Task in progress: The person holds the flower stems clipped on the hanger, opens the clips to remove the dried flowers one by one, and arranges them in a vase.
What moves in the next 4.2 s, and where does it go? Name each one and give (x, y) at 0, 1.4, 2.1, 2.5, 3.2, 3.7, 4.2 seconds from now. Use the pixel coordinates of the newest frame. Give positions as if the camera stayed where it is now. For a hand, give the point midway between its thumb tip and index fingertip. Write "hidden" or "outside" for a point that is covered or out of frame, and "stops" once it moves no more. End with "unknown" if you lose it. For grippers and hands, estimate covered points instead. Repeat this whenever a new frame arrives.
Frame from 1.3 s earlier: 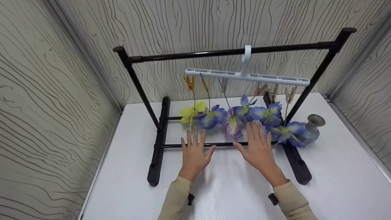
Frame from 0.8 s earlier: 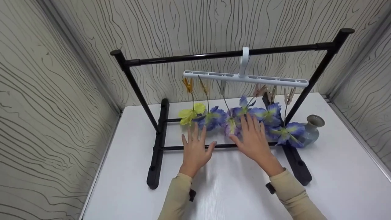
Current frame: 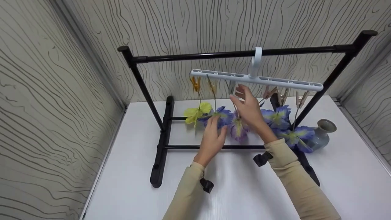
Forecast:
purple flower with stem: (239, 130) (233, 160) (229, 169) (226, 170) (223, 177) (189, 149) (182, 143)
left hand: (228, 126) (234, 130) (232, 138) (230, 141) (229, 144) (221, 147) (219, 145)
right hand: (239, 96) (232, 97) (233, 95) (235, 95) (232, 114) (240, 135) (242, 147)

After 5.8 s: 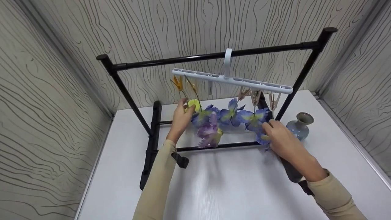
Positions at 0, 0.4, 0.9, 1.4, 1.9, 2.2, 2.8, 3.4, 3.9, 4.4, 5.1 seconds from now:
purple flower with stem: (210, 134) (237, 111) (305, 72) (380, 73) outside (382, 72) (382, 89) (364, 105) (350, 110) stops
blue flower with stem: (204, 116) (204, 116) (213, 114) (212, 127) (208, 132) (206, 137) (204, 141) (204, 141) (204, 145) (197, 150) (186, 156)
left hand: (195, 107) (198, 100) (202, 101) (206, 110) (203, 115) (203, 118) (205, 124) (204, 126) (204, 129) (202, 132) (198, 135)
right hand: (272, 137) (289, 133) (308, 122) (327, 116) (330, 114) (332, 113) (327, 115) (317, 129) (304, 125) (264, 121) (206, 109)

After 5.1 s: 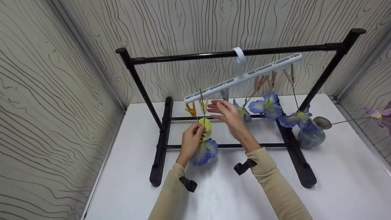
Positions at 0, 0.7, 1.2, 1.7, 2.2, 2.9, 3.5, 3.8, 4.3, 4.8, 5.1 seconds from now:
blue flower with stem: (205, 152) (202, 160) (200, 169) (190, 169) (166, 151) (176, 137) (203, 118) (219, 116) (232, 118) (235, 114) (253, 101)
yellow flower with stem: (205, 128) (205, 128) (205, 128) (205, 128) (205, 128) (205, 128) (205, 128) (205, 128) (205, 128) (189, 123) (198, 131)
white plastic hanger with clips: (242, 78) (233, 80) (235, 79) (232, 79) stops
left hand: (210, 133) (209, 139) (208, 144) (203, 145) (199, 146) (208, 147) (211, 138) (210, 139) (199, 135) (185, 121) (189, 117)
right hand: (219, 108) (205, 104) (204, 105) (202, 118) (214, 142) (225, 152) (249, 148) (266, 145) (282, 141) (285, 144) (286, 144)

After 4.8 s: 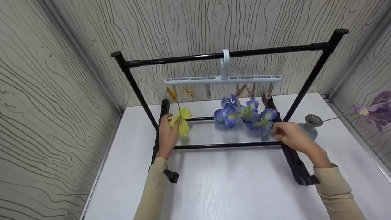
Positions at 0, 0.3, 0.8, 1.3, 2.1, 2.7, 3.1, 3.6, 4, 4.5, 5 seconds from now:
blue flower with stem: (230, 114) (246, 101) (281, 80) (332, 70) (364, 104) (375, 114) (374, 114) (373, 114) (372, 116) (371, 128) (370, 128)
yellow flower with stem: (181, 121) (190, 129) (193, 137) (190, 143) (187, 145) (186, 146) (186, 147) stops
left hand: (181, 122) (185, 118) (194, 124) (192, 128) (192, 130) (191, 131) (191, 132) stops
right hand: (279, 141) (279, 142) (280, 134) (301, 117) (344, 114) (366, 118) (362, 120) (360, 120) (350, 121) (325, 128) (310, 138)

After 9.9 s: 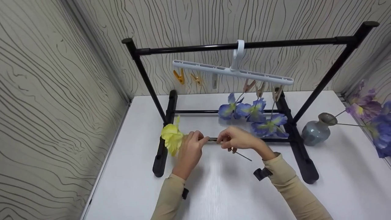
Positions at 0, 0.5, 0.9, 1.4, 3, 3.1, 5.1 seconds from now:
yellow flower with stem: (173, 137) (183, 118) (209, 83) (258, 59) outside outside hidden
left hand: (208, 144) (220, 142) (223, 140) (221, 138) (219, 141) (219, 142) (222, 146)
right hand: (225, 151) (231, 148) (245, 132) (271, 120) (338, 114) (345, 115) unknown

